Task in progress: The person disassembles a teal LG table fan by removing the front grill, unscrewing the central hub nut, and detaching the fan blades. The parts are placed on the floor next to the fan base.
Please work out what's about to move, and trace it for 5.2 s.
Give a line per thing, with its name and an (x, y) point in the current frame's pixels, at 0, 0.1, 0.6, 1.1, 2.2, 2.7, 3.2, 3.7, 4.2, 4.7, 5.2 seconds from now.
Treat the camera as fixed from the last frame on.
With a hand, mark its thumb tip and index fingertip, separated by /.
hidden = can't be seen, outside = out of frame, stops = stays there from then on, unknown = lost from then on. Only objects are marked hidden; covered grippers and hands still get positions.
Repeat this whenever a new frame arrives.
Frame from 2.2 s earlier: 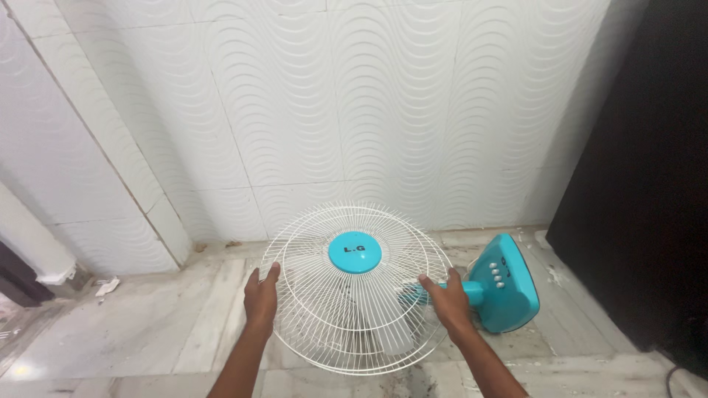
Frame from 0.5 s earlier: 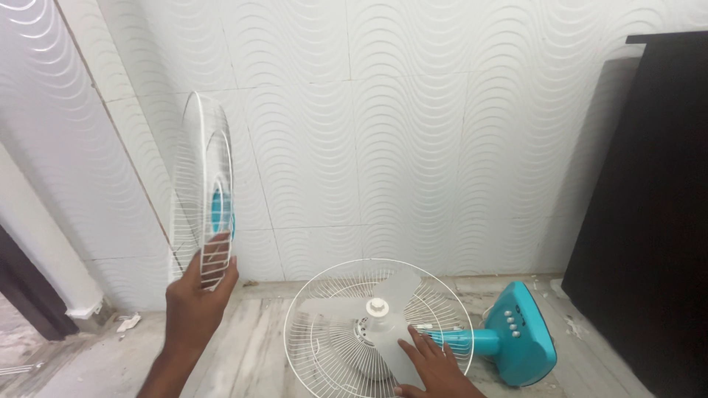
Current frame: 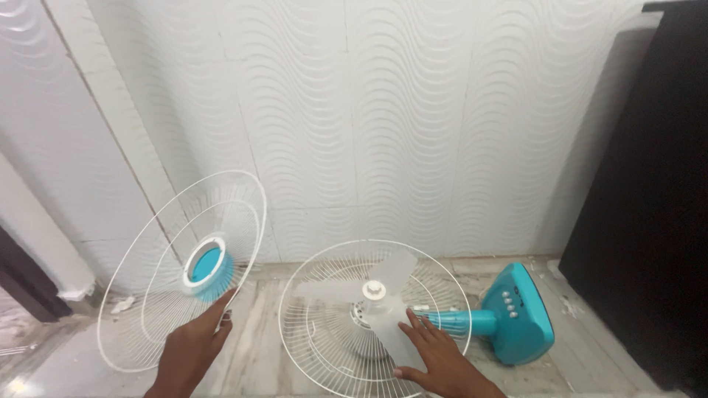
white wire front grill with teal center cap: (199, 269) (194, 281) (193, 318) (206, 340) stops
teal LG table fan: (412, 318) (412, 318) (412, 318) (412, 318) (412, 318) (412, 318) (395, 302) (406, 308) (403, 307) (404, 309) (409, 312)
left hand: (230, 325)/(231, 288) (227, 333)/(229, 297) (229, 355)/(232, 326) (240, 374)/(246, 350) (246, 384)/(237, 374) (253, 307)/(255, 306) (287, 321)/(277, 315) (281, 325)/(274, 314) (294, 328)/(276, 318) (296, 324)/(276, 317) (300, 322)/(279, 317)
right hand: (397, 373)/(403, 325) (396, 373)/(403, 323) (398, 377)/(403, 325) (398, 378)/(404, 326) (397, 380)/(402, 326) (396, 378)/(401, 325) (467, 329)/(477, 300) (522, 341)/(549, 327) (520, 339)/(545, 325) (516, 354)/(540, 339) (516, 354)/(540, 338)

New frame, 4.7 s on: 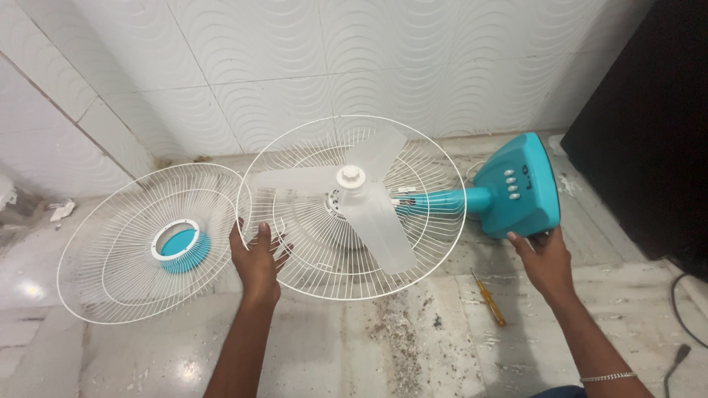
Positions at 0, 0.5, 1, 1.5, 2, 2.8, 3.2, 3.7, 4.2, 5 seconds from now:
teal LG table fan: (393, 203) (396, 202) (396, 208) (395, 206) (395, 205) (396, 205) (396, 205) (392, 206) (389, 201) (370, 146)
left hand: (265, 226)/(242, 219) (269, 222)/(246, 219) (241, 217)/(257, 221) (261, 222)/(260, 226) (264, 221)/(257, 225) (266, 223)/(255, 226) (272, 228)/(261, 227) (268, 232)/(259, 221) (254, 224)/(252, 209) (183, 56)/(189, 25)
right hand: (511, 235)/(538, 217) (512, 236)/(539, 217) (534, 229)/(559, 214) (534, 229)/(555, 219) (534, 228)/(557, 216) (520, 231)/(564, 203) (520, 231)/(563, 209) (521, 234)/(568, 212) (516, 218)/(541, 210) (458, 222)/(465, 223)

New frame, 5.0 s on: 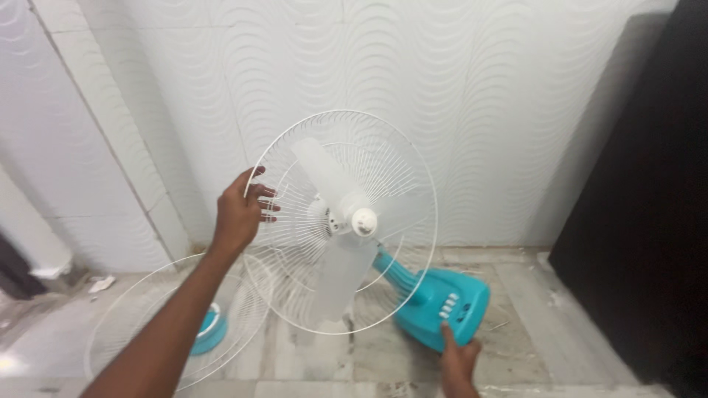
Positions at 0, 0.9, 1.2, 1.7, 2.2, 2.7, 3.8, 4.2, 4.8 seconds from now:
teal LG table fan: (371, 252) (371, 257) (376, 262) (374, 269) (376, 270) (390, 273) (385, 257) (389, 235) (384, 239)
left hand: (258, 186)/(265, 169) (294, 154)/(308, 131) (317, 159)/(334, 136) (304, 166)/(292, 153) (274, 239)/(273, 221) (285, 249)/(289, 232) (277, 193)/(299, 203) (289, 171)/(307, 183) (284, 178)/(303, 189)
right hand: (445, 325)/(452, 329) (386, 335)/(397, 349) (473, 263)/(499, 265) (472, 252)/(467, 261) (475, 249)/(473, 248) (486, 253)/(491, 245) (482, 252)/(487, 235) (475, 236)/(487, 216) (475, 237)/(485, 219)

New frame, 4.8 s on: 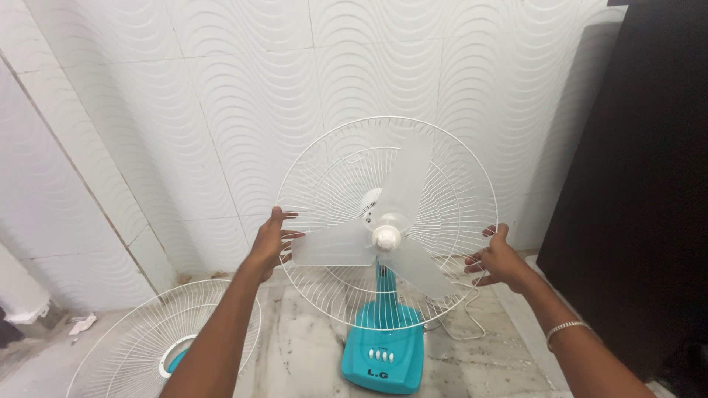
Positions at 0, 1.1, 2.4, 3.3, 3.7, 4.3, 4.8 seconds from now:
teal LG table fan: (385, 261) (394, 276) (365, 277) (399, 274) (410, 277) (406, 294) (405, 295)
left hand: (276, 206)/(297, 216) (406, 151)/(393, 134) (287, 147)/(282, 164) (271, 206)/(277, 223) (281, 241)/(289, 258) (277, 282)/(288, 297) (274, 305)/(274, 301)
right hand: (479, 251)/(487, 232) (489, 267)/(511, 251) (415, 359)/(419, 357) (508, 302)/(534, 300) (526, 270)/(546, 269) (504, 270)/(525, 237) (514, 287)/(536, 246)

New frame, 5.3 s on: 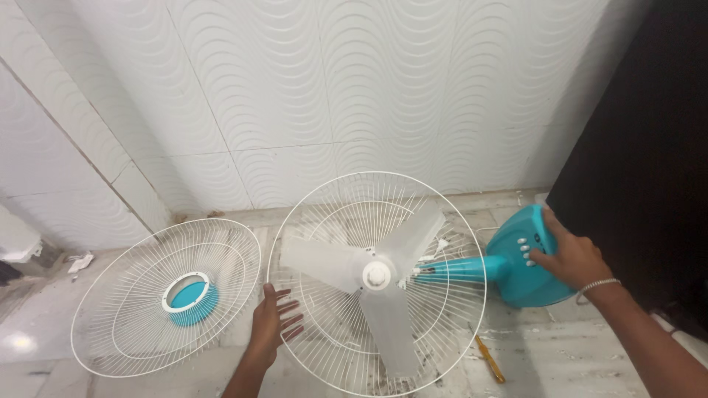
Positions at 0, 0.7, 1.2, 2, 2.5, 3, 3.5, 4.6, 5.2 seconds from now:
left hand: (268, 286)/(288, 293) (267, 286)/(284, 286) (281, 294)/(279, 295) (326, 303)/(269, 279) (334, 290)/(298, 255) (378, 308)/(371, 266) (380, 302)/(380, 268) (377, 300)/(378, 270) (374, 297)/(375, 269)
right hand: (529, 256)/(549, 207) (517, 253)/(543, 215) (498, 316)/(516, 275) (466, 315)/(483, 276) (467, 310)/(486, 273) (472, 303)/(489, 272) (463, 306)/(486, 269) stops

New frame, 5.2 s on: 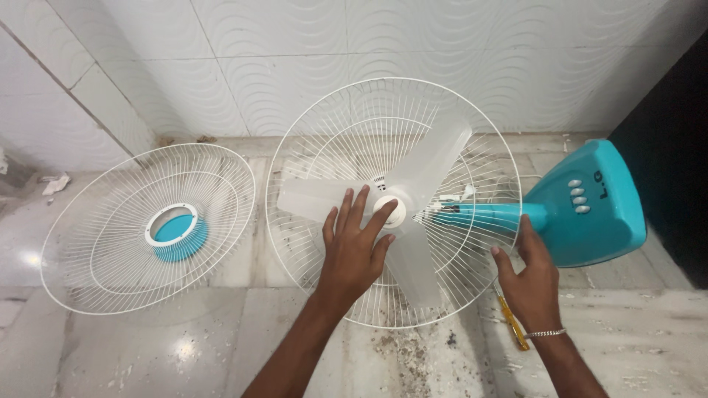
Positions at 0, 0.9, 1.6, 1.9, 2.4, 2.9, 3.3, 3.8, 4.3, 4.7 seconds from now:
right hand: (494, 250)/(528, 215) (488, 247)/(522, 212) (484, 246)/(523, 211) (487, 246)/(527, 213) (486, 247)/(523, 214) (489, 244)/(524, 214) (449, 268)/(462, 220) (431, 279)/(442, 237) (430, 280)/(441, 236) (447, 269)/(452, 245)

